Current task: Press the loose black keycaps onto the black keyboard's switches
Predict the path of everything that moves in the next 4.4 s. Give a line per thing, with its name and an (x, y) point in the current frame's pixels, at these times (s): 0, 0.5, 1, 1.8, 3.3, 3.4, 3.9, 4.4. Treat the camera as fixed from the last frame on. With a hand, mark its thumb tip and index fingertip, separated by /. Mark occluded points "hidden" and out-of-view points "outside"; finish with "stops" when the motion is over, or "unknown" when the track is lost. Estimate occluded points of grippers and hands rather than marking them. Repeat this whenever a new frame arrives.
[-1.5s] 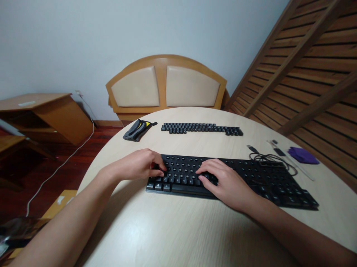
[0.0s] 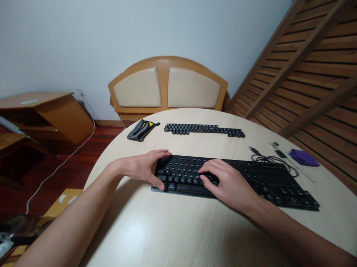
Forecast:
black keycap: (173, 132) (173, 132) (173, 132) (173, 132) (173, 134) (173, 134) (172, 138) (181, 154)
left hand: (164, 188)/(171, 155) (163, 194)/(171, 154) (162, 197)/(171, 155) (163, 197)/(173, 155) (162, 197)/(173, 154) (162, 198)/(173, 155) (162, 197)/(172, 155) (174, 178)/(174, 151)
right hand: (203, 176)/(199, 175) (170, 173)/(168, 170) (169, 173)/(168, 171) (169, 173)/(166, 170) (175, 134)/(174, 133) (175, 135)/(174, 133) (173, 139)/(172, 139) (182, 154)/(179, 153)

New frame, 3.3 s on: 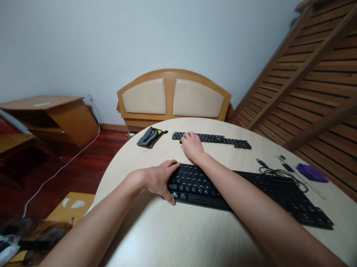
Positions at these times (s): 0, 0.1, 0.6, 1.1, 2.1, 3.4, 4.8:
black keycap: (181, 142) (181, 142) (180, 147) (191, 164) (190, 164) (184, 183) (185, 180)
left hand: (173, 206)/(182, 163) (173, 207)/(182, 163) (173, 207)/(181, 164) (185, 187)/(183, 160) (188, 167)/(187, 166) (182, 202)/(188, 173) (182, 201)/(188, 173)
right hand: (183, 143)/(182, 141) (183, 143)/(182, 142) (182, 148)/(180, 148) (193, 163)/(189, 162) (192, 169)/(188, 165) (187, 185)/(184, 182) (185, 181)/(186, 181)

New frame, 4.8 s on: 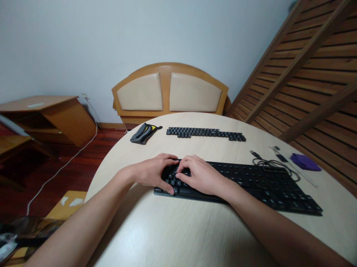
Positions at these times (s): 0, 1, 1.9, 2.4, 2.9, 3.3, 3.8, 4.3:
black keycap: (179, 136) (179, 136) (179, 136) (179, 136) (178, 136) (178, 137) (182, 147) (188, 168)
right hand: (176, 174)/(178, 175) (176, 177)/(176, 175) (178, 172)/(176, 172) (187, 144)/(185, 138) (178, 143)/(180, 137) (178, 143)/(179, 137) (184, 148)/(182, 147) (188, 170)/(183, 170)

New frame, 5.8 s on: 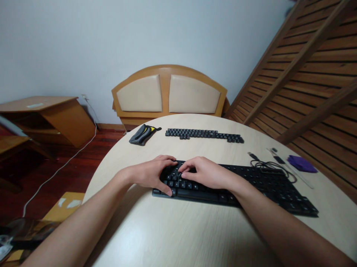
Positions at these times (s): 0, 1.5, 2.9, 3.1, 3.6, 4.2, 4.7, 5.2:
right hand: (181, 176)/(177, 175) (182, 178)/(178, 177) (181, 178)/(180, 178) (179, 177)/(178, 178) (181, 176)/(180, 179) (182, 178)/(181, 179) (185, 154)/(183, 153) (182, 141)/(179, 136)

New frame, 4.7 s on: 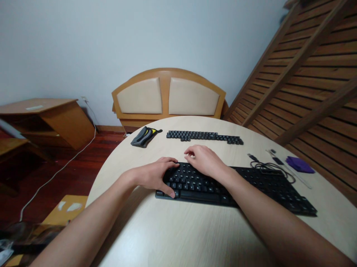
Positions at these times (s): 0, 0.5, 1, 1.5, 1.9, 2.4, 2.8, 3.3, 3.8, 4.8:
black keycap: (182, 139) (182, 140) (182, 141) (182, 145) (187, 155) (190, 164) (191, 168) (191, 169) (191, 173) (189, 178)
left hand: (174, 199)/(180, 167) (175, 199)/(180, 167) (175, 199)/(180, 167) (174, 199)/(180, 168) (177, 197)/(181, 168) (186, 171)/(186, 162) (188, 171)/(189, 167) (188, 173)/(187, 169) (185, 203)/(192, 172) (185, 204)/(191, 173)
right hand: (186, 156)/(185, 155) (183, 144)/(180, 138) (185, 144)/(181, 141) (184, 147)/(181, 146) (188, 155)/(186, 154) (191, 164)/(189, 162) (192, 166)/(191, 165) (192, 171)/(189, 168) (192, 175)/(188, 175) (190, 179)/(186, 179)

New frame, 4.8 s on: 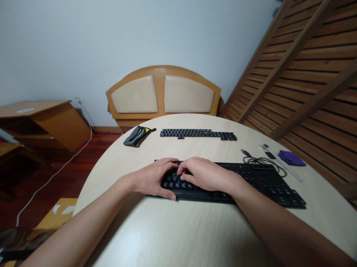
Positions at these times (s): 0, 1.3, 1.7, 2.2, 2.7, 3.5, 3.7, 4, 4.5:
black keycap: (180, 138) (180, 138) (180, 138) (180, 138) (179, 137) (187, 162) (187, 168) (187, 173) (185, 176)
right hand: (181, 177)/(178, 177) (181, 178)/(178, 180) (182, 179)/(178, 180) (186, 149)/(185, 142) (178, 143)/(179, 138) (189, 163)/(186, 165) (188, 170)/(185, 172) (188, 175)/(185, 177) (187, 177)/(184, 178)

